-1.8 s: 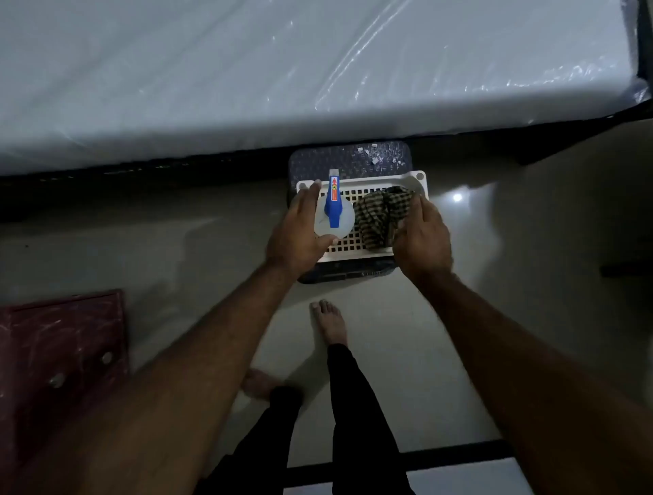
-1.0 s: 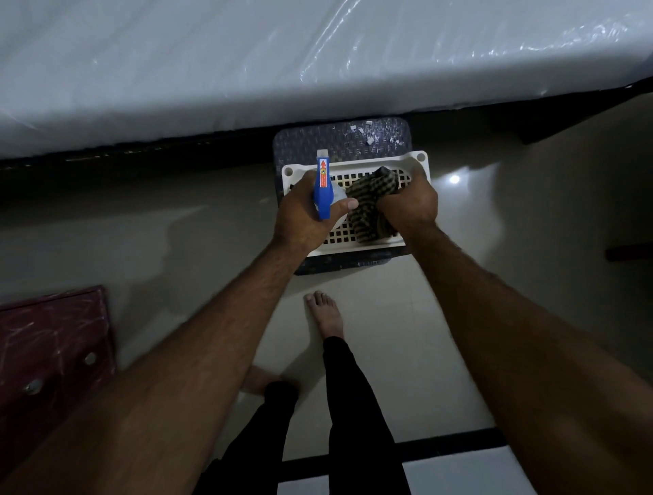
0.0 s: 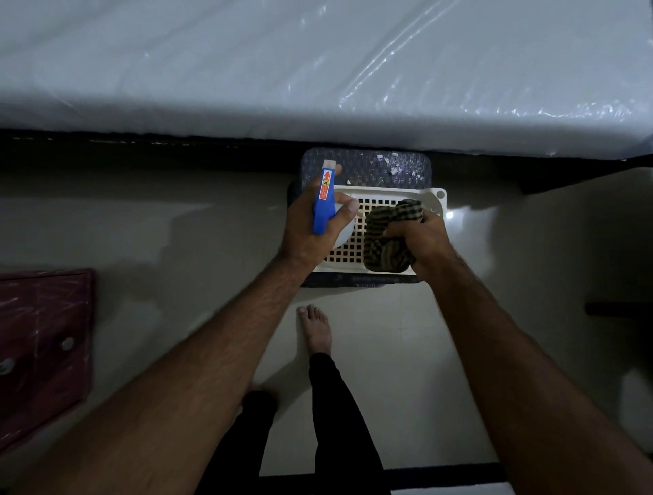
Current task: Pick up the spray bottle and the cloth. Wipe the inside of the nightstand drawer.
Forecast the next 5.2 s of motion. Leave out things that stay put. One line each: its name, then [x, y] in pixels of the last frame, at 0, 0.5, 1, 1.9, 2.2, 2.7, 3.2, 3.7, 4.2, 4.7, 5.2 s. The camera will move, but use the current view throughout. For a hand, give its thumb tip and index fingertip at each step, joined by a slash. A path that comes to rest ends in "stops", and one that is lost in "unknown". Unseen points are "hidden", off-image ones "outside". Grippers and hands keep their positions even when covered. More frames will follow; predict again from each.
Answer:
spray bottle with blue trigger head: [329, 214] [218, 213] outside outside outside outside outside outside outside outside outside
checkered cloth: [391, 236] [302, 206] [107, 236] outside outside outside outside outside outside outside outside
left hand: [351, 204]/[338, 185] [227, 189]/[220, 186] outside outside outside outside outside outside outside outside outside
right hand: [386, 234]/[391, 217] [291, 204]/[292, 191] [94, 230]/[102, 219] outside outside outside outside outside outside outside outside

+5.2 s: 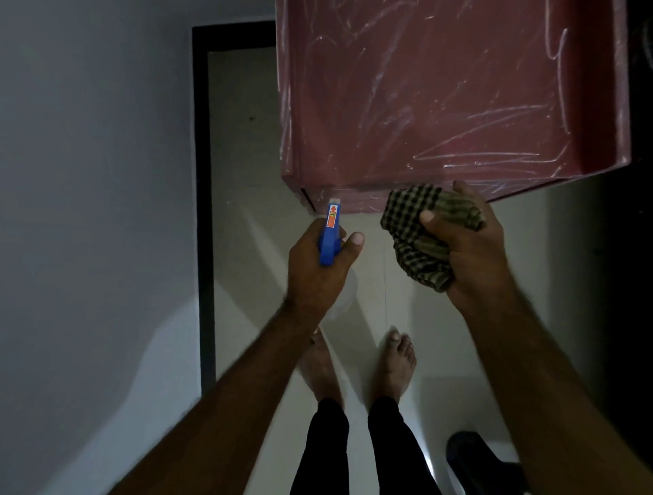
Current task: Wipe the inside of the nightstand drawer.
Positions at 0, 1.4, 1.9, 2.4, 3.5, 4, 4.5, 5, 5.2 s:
spray bottle with blue trigger head: [330, 256] [280, 237] [274, 236] [272, 236] [297, 228] [308, 231] [326, 233] [341, 230] [347, 230]
checkered cloth: [425, 232] [333, 181] [318, 165] [315, 136] [345, 155] [383, 143] [386, 163] [396, 174] [444, 159]
left hand: [358, 235]/[340, 245] [307, 211]/[298, 216] [301, 210]/[292, 214] [300, 211]/[292, 214] [326, 201]/[316, 202] [338, 205]/[327, 205] [357, 207]/[343, 209] [372, 204]/[357, 206] [379, 205]/[363, 208]
right hand: [424, 219]/[451, 187] [338, 203]/[338, 148] [311, 179]/[326, 126] [302, 145]/[326, 92] [344, 159]/[365, 112] [379, 152]/[404, 106] [379, 177]/[399, 127] [392, 188]/[408, 140] [440, 171]/[472, 123]

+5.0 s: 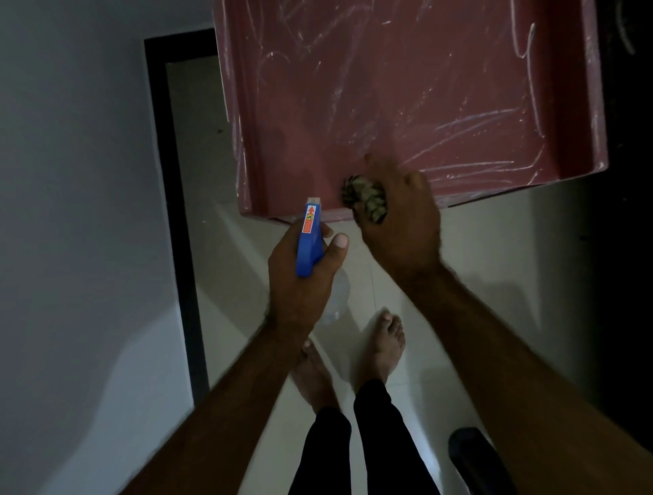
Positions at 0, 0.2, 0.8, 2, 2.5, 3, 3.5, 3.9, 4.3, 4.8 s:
spray bottle with blue trigger head: [309, 265] [315, 264] [329, 262] [417, 257] [428, 259] [374, 248] [359, 232] [370, 234] [380, 238] [406, 241]
checkered cloth: [364, 196] [413, 176] [401, 185] [510, 262] [520, 263] [422, 186] [453, 171] [426, 176] [451, 181] [467, 186]
left hand: [339, 237]/[325, 236] [346, 237]/[331, 238] [362, 236]/[347, 239] [465, 244]/[430, 243] [477, 238]/[442, 238] [419, 226]/[392, 222] [407, 211]/[378, 212] [417, 214]/[390, 218] [428, 217]/[401, 218] [453, 222]/[428, 218]
right hand: [361, 211]/[372, 160] [410, 189]/[439, 137] [393, 194]/[413, 145] [506, 243]/[558, 222] [516, 242]/[568, 219] [422, 199]/[446, 152] [454, 178]/[496, 128] [423, 184]/[443, 146] [452, 195]/[463, 158] [468, 203]/[487, 163]

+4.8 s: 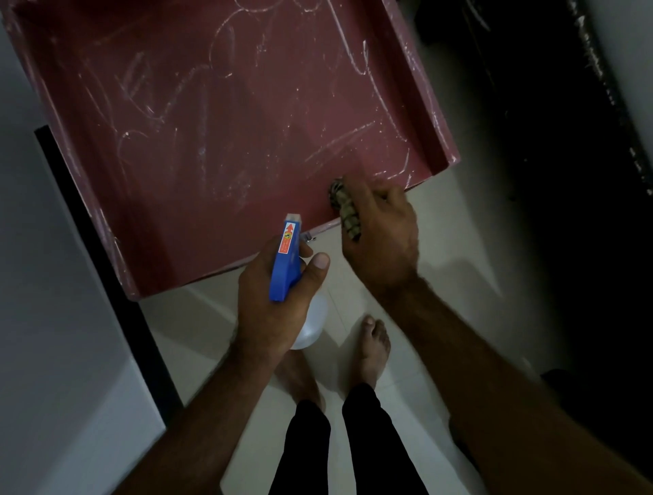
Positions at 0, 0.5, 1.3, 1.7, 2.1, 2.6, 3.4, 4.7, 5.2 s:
spray bottle with blue trigger head: [287, 286] [299, 277] [307, 263] [298, 251] [296, 252] [292, 246] [284, 241] [282, 221] [297, 210]
checkered cloth: [346, 208] [379, 194] [405, 171] [397, 169] [389, 169] [396, 148] [376, 173] [365, 129] [382, 118]
left hand: [322, 257]/[307, 255] [336, 248]/[319, 245] [346, 235]/[327, 233] [340, 219]/[322, 221] [337, 222]/[322, 224] [333, 215]/[318, 218] [326, 206]/[312, 215] [321, 190]/[311, 200] [340, 174]/[321, 197]
right hand: [354, 221]/[354, 184] [387, 209]/[399, 167] [405, 175]/[421, 140] [388, 175]/[404, 138] [385, 196]/[401, 149] [391, 169]/[418, 120] [378, 203]/[391, 142] [364, 156]/[382, 100] [378, 136]/[396, 84]

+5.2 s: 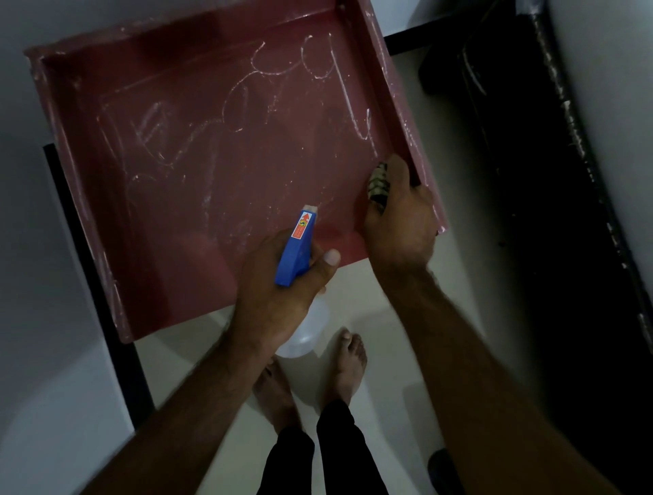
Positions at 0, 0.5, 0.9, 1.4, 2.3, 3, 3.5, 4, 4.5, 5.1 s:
spray bottle with blue trigger head: [293, 279] [314, 268] [295, 271] [268, 278] [284, 259] [293, 257] [285, 255] [272, 245] [266, 225] [272, 222]
checkered cloth: [380, 186] [394, 218] [351, 202] [340, 234] [373, 212] [362, 203] [350, 210] [339, 190] [354, 174] [358, 146]
left hand: [335, 253]/[316, 264] [353, 240]/[331, 256] [336, 240]/[317, 258] [309, 242]/[293, 259] [326, 227]/[297, 253] [337, 223]/[313, 244] [329, 215]/[306, 239] [317, 206]/[291, 229] [314, 187]/[291, 210] [321, 186]/[297, 205]
right hand: [375, 202]/[395, 157] [388, 234]/[413, 193] [359, 222]/[370, 168] [347, 253]/[346, 206] [371, 231]/[392, 185] [365, 228]/[372, 184] [352, 233]/[355, 183] [343, 219]/[348, 166] [358, 197]/[370, 141] [354, 174]/[381, 116]

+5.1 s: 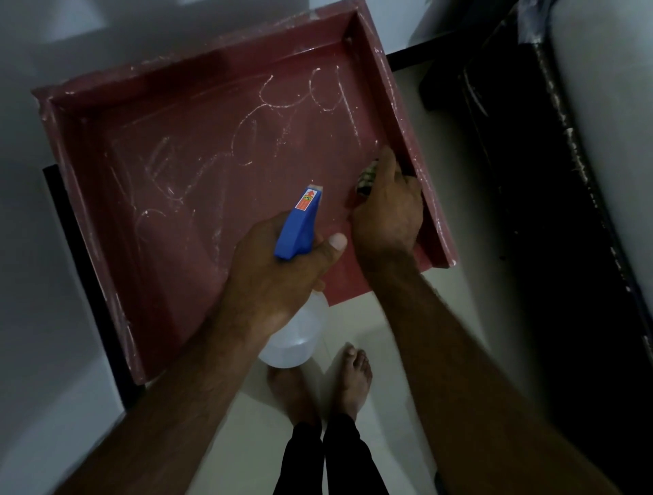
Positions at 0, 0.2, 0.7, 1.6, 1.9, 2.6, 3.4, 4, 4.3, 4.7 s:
spray bottle with blue trigger head: [291, 270] [289, 273] [287, 272] [297, 265] [298, 268] [287, 258] [299, 247] [298, 248] [299, 256] [299, 266]
checkered cloth: [368, 179] [362, 179] [373, 198] [381, 199] [380, 201] [376, 170] [376, 172] [367, 154] [362, 173] [354, 164]
left hand: [340, 235]/[315, 251] [337, 237]/[314, 251] [335, 233]/[315, 247] [341, 228]/[320, 244] [344, 232]/[309, 252] [334, 222]/[308, 240] [344, 204]/[316, 228] [344, 203]/[318, 224] [346, 209]/[322, 227] [344, 221]/[319, 240]
right hand: [365, 206]/[391, 149] [359, 214]/[381, 155] [347, 213]/[372, 188] [366, 231]/[387, 186] [369, 233]/[388, 191] [364, 207]/[370, 174] [366, 208]/[382, 150] [363, 194]/[370, 135] [365, 216]/[363, 161] [368, 207]/[358, 152]

